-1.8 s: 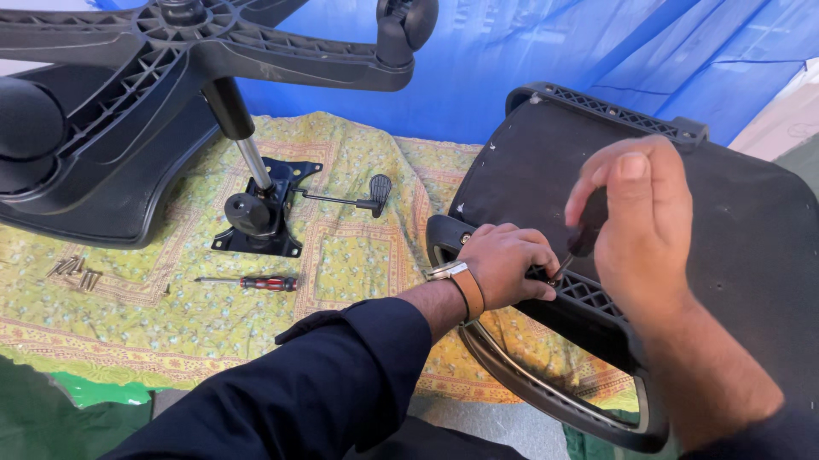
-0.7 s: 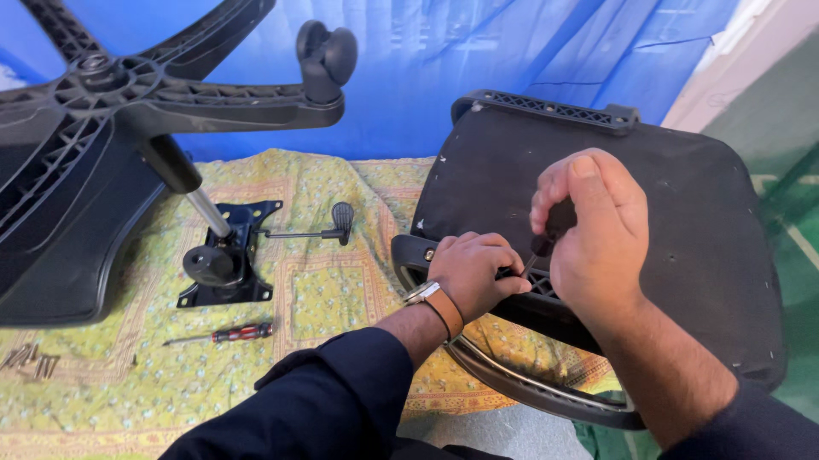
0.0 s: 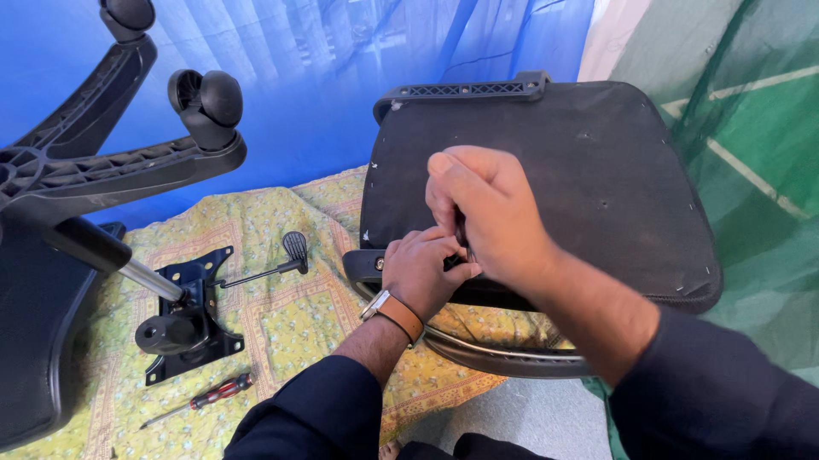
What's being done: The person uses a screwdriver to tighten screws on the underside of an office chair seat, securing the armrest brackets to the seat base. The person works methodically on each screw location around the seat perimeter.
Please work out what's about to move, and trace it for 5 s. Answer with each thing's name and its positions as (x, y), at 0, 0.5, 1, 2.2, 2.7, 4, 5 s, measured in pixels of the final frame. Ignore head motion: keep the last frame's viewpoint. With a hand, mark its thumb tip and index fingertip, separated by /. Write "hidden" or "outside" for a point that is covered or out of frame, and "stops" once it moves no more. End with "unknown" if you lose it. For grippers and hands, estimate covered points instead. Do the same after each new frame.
black-handled screwdriver: (461, 230) (464, 225) (468, 220) (492, 215) (494, 210) (483, 215) (486, 218)
left hand: (474, 270)/(462, 264) (476, 264)/(464, 262) (475, 269)/(470, 260) (469, 266)/(468, 265) (468, 265)/(465, 266) (469, 264)/(468, 261) (453, 261)/(466, 257)
right hand: (439, 166)/(455, 209) (457, 140)/(445, 163) (459, 138)/(461, 182) (506, 177)/(494, 152) (488, 177)/(499, 148) (468, 188)/(489, 154) (475, 191)/(484, 160)

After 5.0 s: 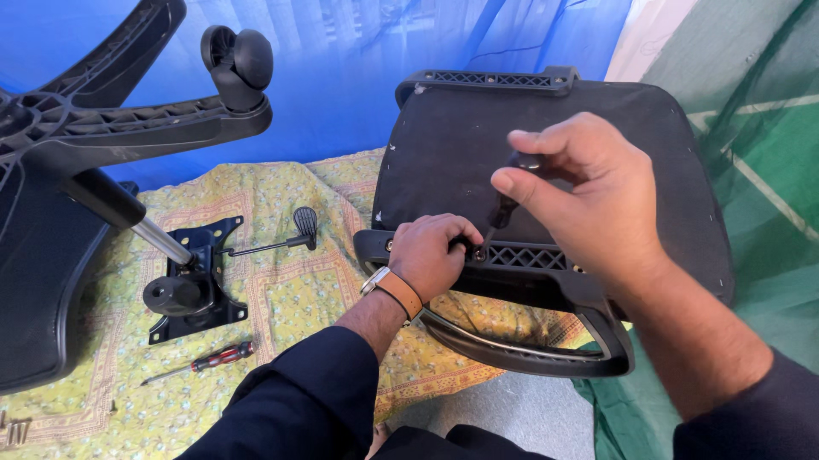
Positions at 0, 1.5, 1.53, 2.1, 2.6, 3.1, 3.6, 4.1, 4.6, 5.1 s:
black-handled screwdriver: (505, 204) (514, 197) (514, 196) (512, 196) (516, 197) (505, 193) (510, 192) (504, 196) (509, 195) (509, 188)
right hand: (497, 176)/(511, 145) (535, 180)/(518, 137) (533, 182)/(518, 139) (515, 179)/(513, 136) (515, 164)/(524, 126) (522, 166)/(515, 131) (526, 165)/(523, 125) (511, 164)/(510, 129) (509, 166)/(516, 124) (536, 156)/(525, 119)

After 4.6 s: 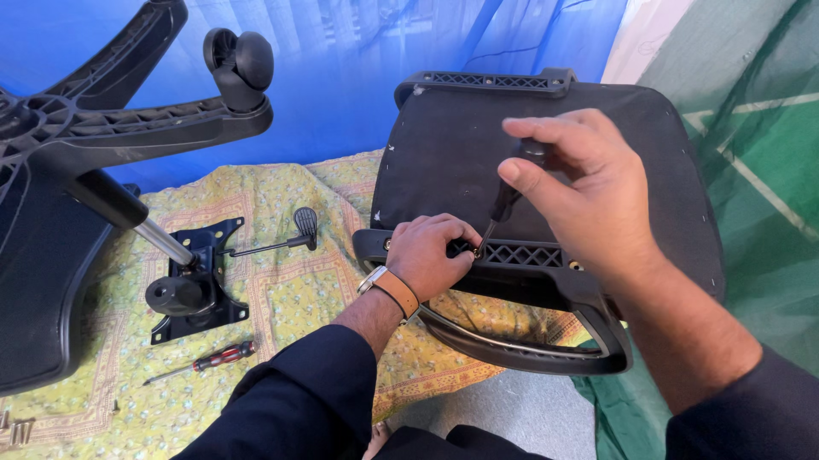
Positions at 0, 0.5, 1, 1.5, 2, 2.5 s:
right hand: (506, 167)/(513, 125) (533, 157)/(522, 120) (518, 165)/(521, 132) (497, 166)/(520, 131) (473, 177)/(503, 147) (482, 165)/(502, 134)

